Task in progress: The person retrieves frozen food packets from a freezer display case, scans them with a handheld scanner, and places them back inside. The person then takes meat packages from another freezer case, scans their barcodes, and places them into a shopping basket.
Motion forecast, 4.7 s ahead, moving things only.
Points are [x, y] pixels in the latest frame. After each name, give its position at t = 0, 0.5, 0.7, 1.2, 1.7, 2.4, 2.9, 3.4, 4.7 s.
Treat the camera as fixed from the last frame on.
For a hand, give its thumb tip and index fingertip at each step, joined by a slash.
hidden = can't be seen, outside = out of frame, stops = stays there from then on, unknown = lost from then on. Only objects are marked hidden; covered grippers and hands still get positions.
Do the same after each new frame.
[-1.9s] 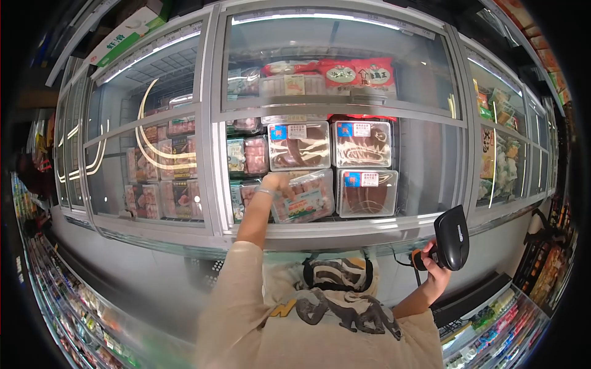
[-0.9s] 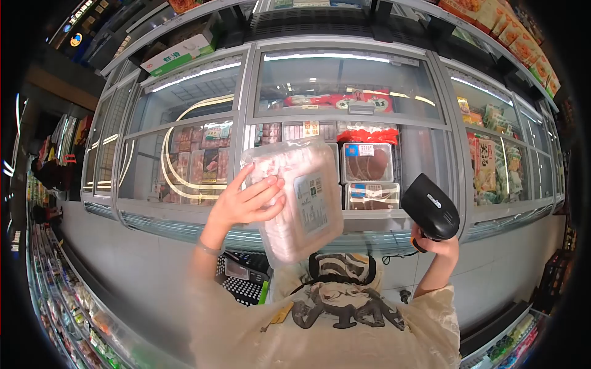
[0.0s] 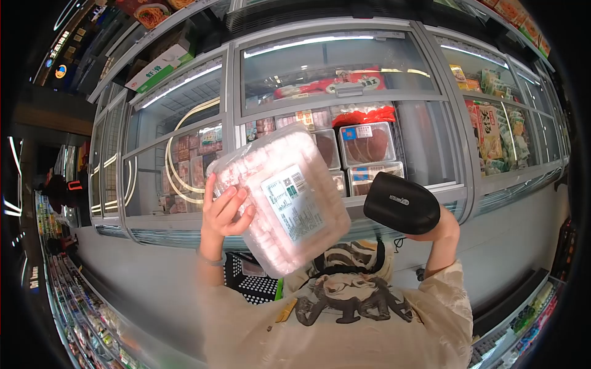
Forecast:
black handheld barcode scanner: [402, 205] [382, 215] [381, 215] [378, 213] [388, 203] [409, 191] [408, 196] [409, 196] [423, 172]
clear plastic tray of meat rolls: [282, 201] [290, 214] [291, 214] [291, 212] [291, 208] [283, 155] [204, 173] stops
left hand: [250, 202]/[251, 208] [265, 214]/[268, 221] [266, 214]/[271, 221] [268, 212]/[273, 219] [266, 196]/[271, 201] [254, 173]/[247, 151] [189, 190]/[198, 185] [187, 190]/[188, 190] [362, 176]/[351, 173]
right hand: [403, 238]/[397, 201] [405, 236]/[378, 196] [408, 235]/[379, 198] [405, 232]/[378, 198] [412, 229]/[389, 192] [416, 220]/[408, 196] [415, 226]/[407, 205] [415, 226]/[408, 205] [420, 195]/[418, 179]

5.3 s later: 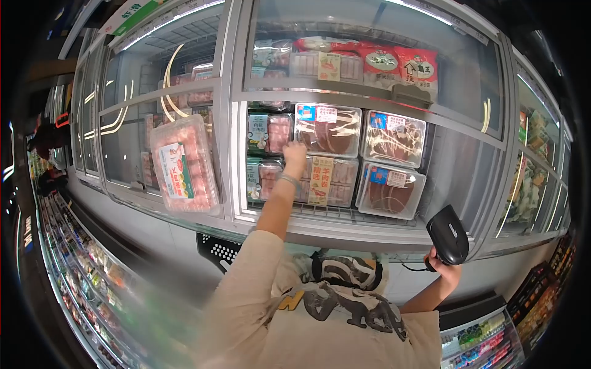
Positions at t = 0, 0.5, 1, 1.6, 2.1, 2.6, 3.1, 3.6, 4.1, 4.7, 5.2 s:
black handheld barcode scanner: [447, 237] [444, 235] [446, 238] [452, 272] [434, 286] [422, 281] [441, 280] [427, 280] [425, 281] [432, 277] [421, 275]
black meat tray with green band: [263, 180] [263, 180] [265, 182] [364, 238] [359, 283] [358, 284] [346, 280] [347, 283] [347, 288] [325, 317] [230, 256]
left hand: [308, 160]/[302, 153] [279, 178]/[285, 164] [277, 186]/[283, 170] [330, 260]/[346, 265] [312, 313]/[324, 326] [321, 306]/[340, 317] [295, 318]/[304, 333] [298, 325]/[307, 340] [299, 329]/[307, 342] [284, 332]/[288, 344] [176, 257]/[174, 227]
right hand: [432, 263]/[436, 242] [430, 262]/[434, 238] [430, 264]/[435, 248] [432, 297]/[439, 282] [426, 311]/[432, 288] [419, 309]/[425, 284] [431, 305]/[436, 287] [432, 302]/[431, 286] [431, 304]/[429, 286] [427, 299]/[429, 276] [400, 301]/[406, 277]

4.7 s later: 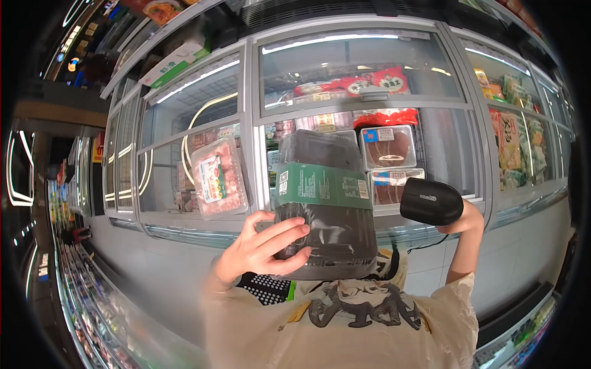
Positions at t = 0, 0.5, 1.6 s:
black handheld barcode scanner: [430, 203] [413, 193] [238, 162]
black meat tray with green band: [324, 201] [254, 192] [211, 177]
left hand: [296, 246]/[299, 252] [214, 191]/[215, 175] [185, 179]/[195, 176]
right hand: [438, 230]/[427, 202] [409, 231]/[402, 202] [242, 179]/[241, 170]

